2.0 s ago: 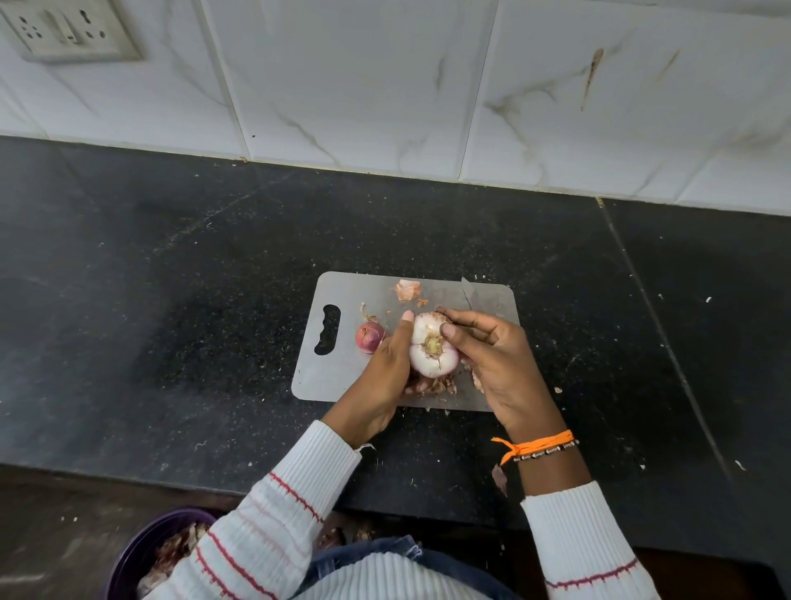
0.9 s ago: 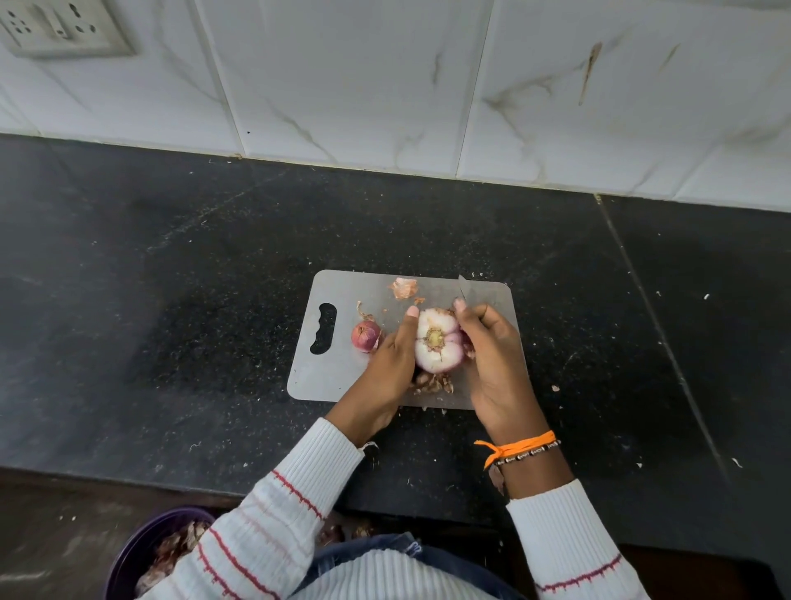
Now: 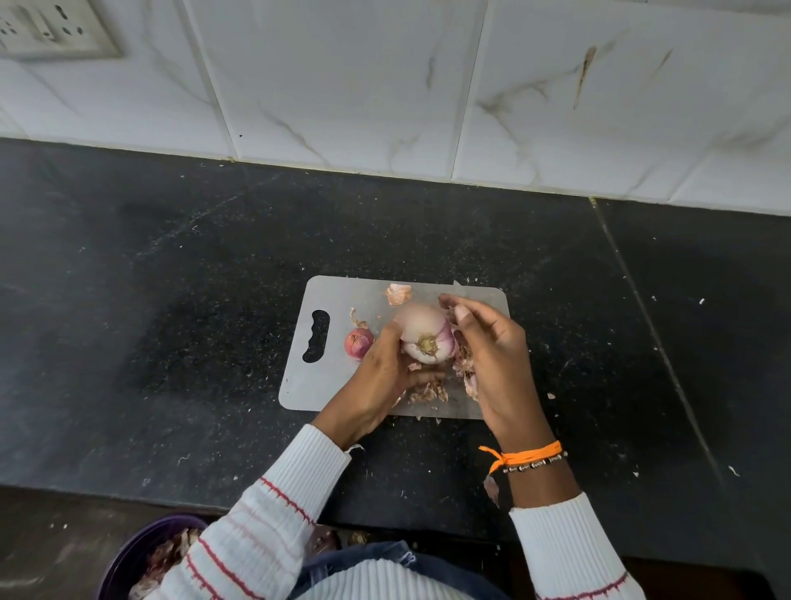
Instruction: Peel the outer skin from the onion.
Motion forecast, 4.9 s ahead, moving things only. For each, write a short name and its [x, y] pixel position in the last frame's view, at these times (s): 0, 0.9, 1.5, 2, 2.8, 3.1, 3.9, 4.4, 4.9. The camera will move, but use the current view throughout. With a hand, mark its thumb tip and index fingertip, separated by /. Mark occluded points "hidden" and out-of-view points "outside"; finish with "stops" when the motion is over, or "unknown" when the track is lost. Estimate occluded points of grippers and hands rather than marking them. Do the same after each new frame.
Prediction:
left hand: [401, 311]/[445, 319] [395, 313]/[435, 328] [405, 319]/[442, 332] [409, 319]/[434, 343] [431, 333]/[439, 313] [436, 337]/[439, 313] [443, 356]/[424, 307] [440, 361]/[420, 309] [443, 365]/[421, 308]
right hand: [453, 310]/[441, 296] [430, 322]/[427, 287] [445, 308]/[426, 311] [426, 319]/[424, 315] [446, 309]/[444, 306] [465, 309]/[450, 301] [442, 314]/[437, 304] [438, 317]/[431, 306] [456, 318]/[446, 310]

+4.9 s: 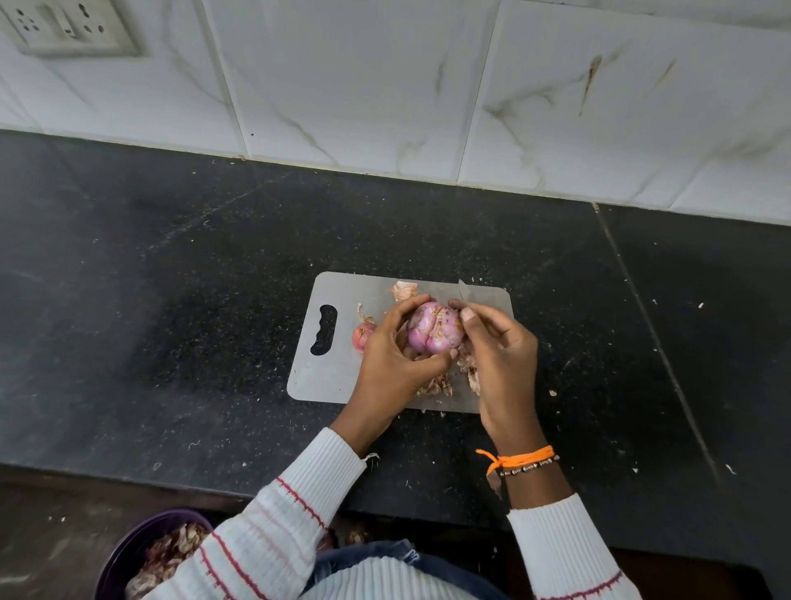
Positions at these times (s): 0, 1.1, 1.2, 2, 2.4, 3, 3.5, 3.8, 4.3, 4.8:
large pink-white onion: [435, 328] [425, 326] [426, 325] [421, 324] [421, 325] [418, 325] [413, 323] [417, 333] [417, 342] [417, 343]
left hand: [450, 358]/[430, 303] [443, 350]/[418, 298] [443, 350]/[420, 299] [440, 348]/[413, 297] [439, 349]/[413, 299] [436, 348]/[411, 297] [438, 336]/[409, 298] [441, 351]/[413, 298] [418, 335]/[424, 324] [427, 334]/[429, 326]
right hand: [464, 313]/[454, 305] [480, 313]/[468, 336] [469, 311]/[460, 334] [466, 314]/[457, 317] [470, 323]/[473, 339] [454, 320]/[443, 321] [450, 320]/[431, 327] [436, 324]/[418, 310] [434, 335]/[414, 313] [435, 325]/[414, 314]

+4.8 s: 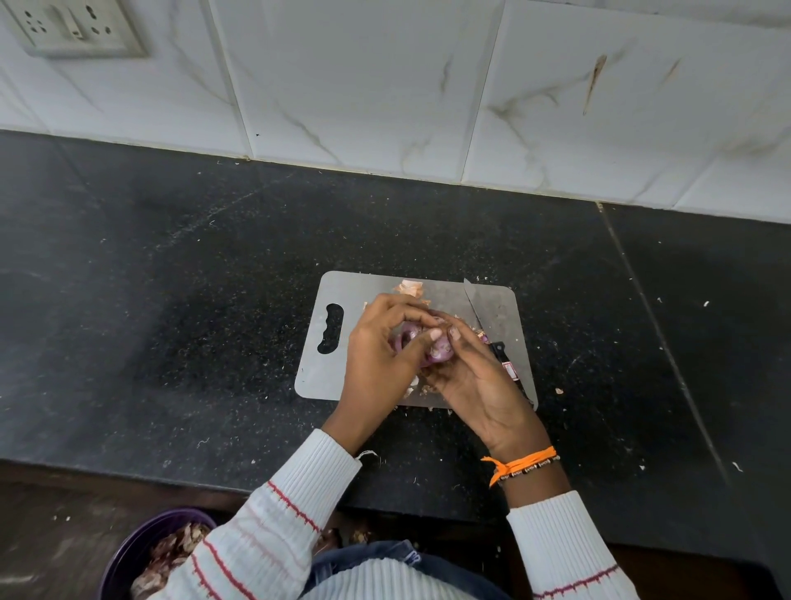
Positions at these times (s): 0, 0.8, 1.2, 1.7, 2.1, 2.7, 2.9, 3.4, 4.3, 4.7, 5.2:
large pink-white onion: [425, 340] [442, 333] [444, 337] [449, 329] [443, 333] [446, 327] [444, 327] [444, 324] [437, 318] [434, 318] [429, 319]
left hand: [436, 332]/[438, 324] [447, 327]/[453, 333] [446, 327]/[450, 333] [446, 326]/[440, 317] [439, 324]/[432, 323] [433, 327]/[434, 318] [429, 330]/[430, 317] [429, 327]/[435, 312] [435, 323]/[433, 301] [443, 332]/[423, 295] [443, 337]/[420, 295]
right hand: [444, 322]/[422, 312] [445, 324]/[440, 306] [457, 323]/[434, 305] [434, 345]/[444, 298] [429, 353]/[434, 303] [431, 348]/[437, 299] [428, 351]/[432, 300] [427, 347]/[435, 299] [442, 329]/[455, 300] [463, 319]/[461, 315] [454, 323]/[457, 325]

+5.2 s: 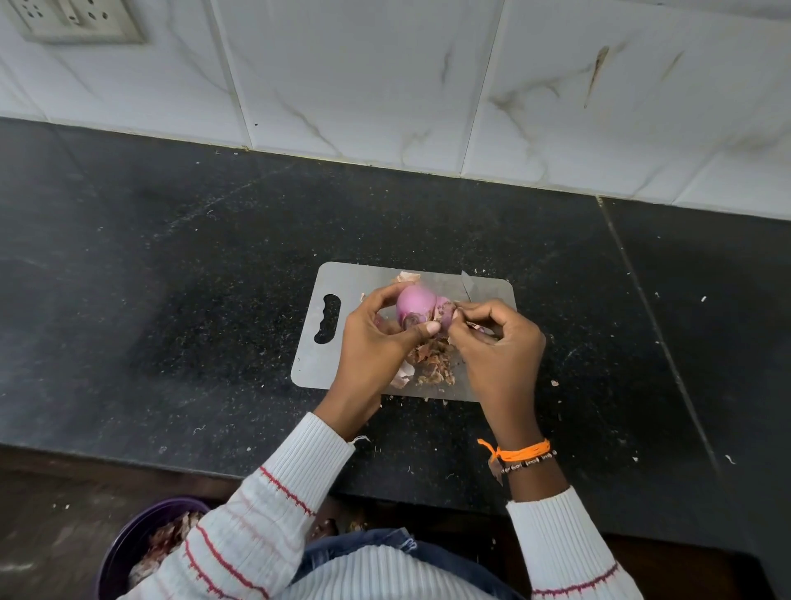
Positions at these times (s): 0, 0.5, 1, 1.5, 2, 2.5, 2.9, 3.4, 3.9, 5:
large pink-white onion: [425, 309] [425, 311] [428, 315] [426, 317] [421, 323] [425, 322] [424, 324] [433, 324] [426, 328] [447, 341]
left hand: [439, 327]/[416, 285] [438, 329]/[415, 291] [438, 325]/[419, 301] [431, 317]/[421, 304] [434, 322]/[414, 308] [424, 313]/[418, 313] [429, 319]/[417, 304] [430, 320]/[423, 302] [403, 311]/[427, 329] [435, 322]/[452, 313]
right hand: [450, 314]/[452, 315] [448, 312]/[454, 314] [471, 308]/[463, 310] [465, 307]/[461, 295] [445, 313]/[448, 315] [469, 307]/[457, 312] [436, 314]/[438, 299] [475, 301]/[474, 307] [418, 351]/[423, 301] [457, 299]/[456, 303]

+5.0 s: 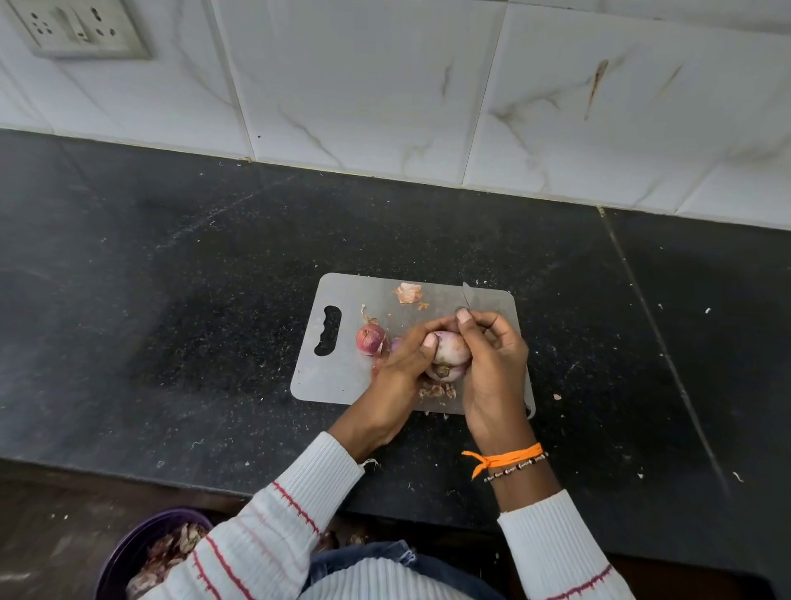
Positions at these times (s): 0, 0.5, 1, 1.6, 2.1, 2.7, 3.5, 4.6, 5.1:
large pink-white onion: [447, 355] [440, 344] [432, 351] [428, 333] [437, 342] [437, 344] [432, 338] [424, 331] [418, 325]
left hand: [435, 336]/[453, 326] [394, 311]/[443, 312] [403, 315]/[443, 311] [423, 325]/[428, 307] [416, 325]/[444, 337] [417, 328]/[444, 338] [411, 325]/[437, 334] [441, 355]/[428, 306] [437, 355]/[418, 300]
right hand: [457, 312]/[457, 316] [422, 328]/[430, 315] [439, 318]/[430, 316] [449, 321]/[432, 306] [430, 326]/[425, 302] [432, 339]/[432, 305] [447, 336]/[437, 305] [452, 324]/[448, 315] [440, 322]/[441, 314]

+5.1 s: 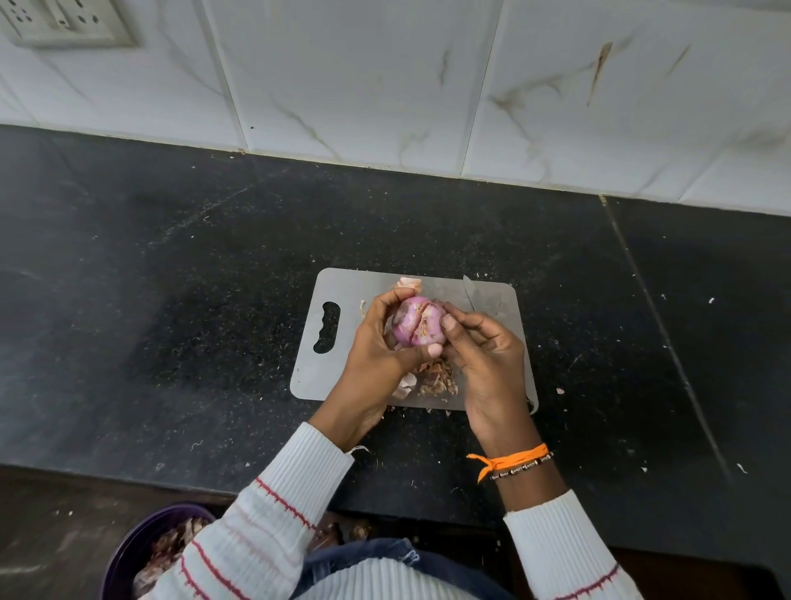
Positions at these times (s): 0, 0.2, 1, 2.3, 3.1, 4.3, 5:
left hand: [439, 353]/[419, 297] [439, 354]/[418, 298] [451, 359]/[429, 304] [451, 358]/[429, 296] [451, 366]/[431, 301] [447, 353]/[416, 298] [437, 346]/[412, 305]
right hand: [442, 319]/[442, 311] [448, 318]/[440, 309] [452, 306]/[440, 303] [450, 317]/[438, 318] [443, 310]/[451, 330] [443, 325]/[441, 312] [425, 325]/[425, 303]

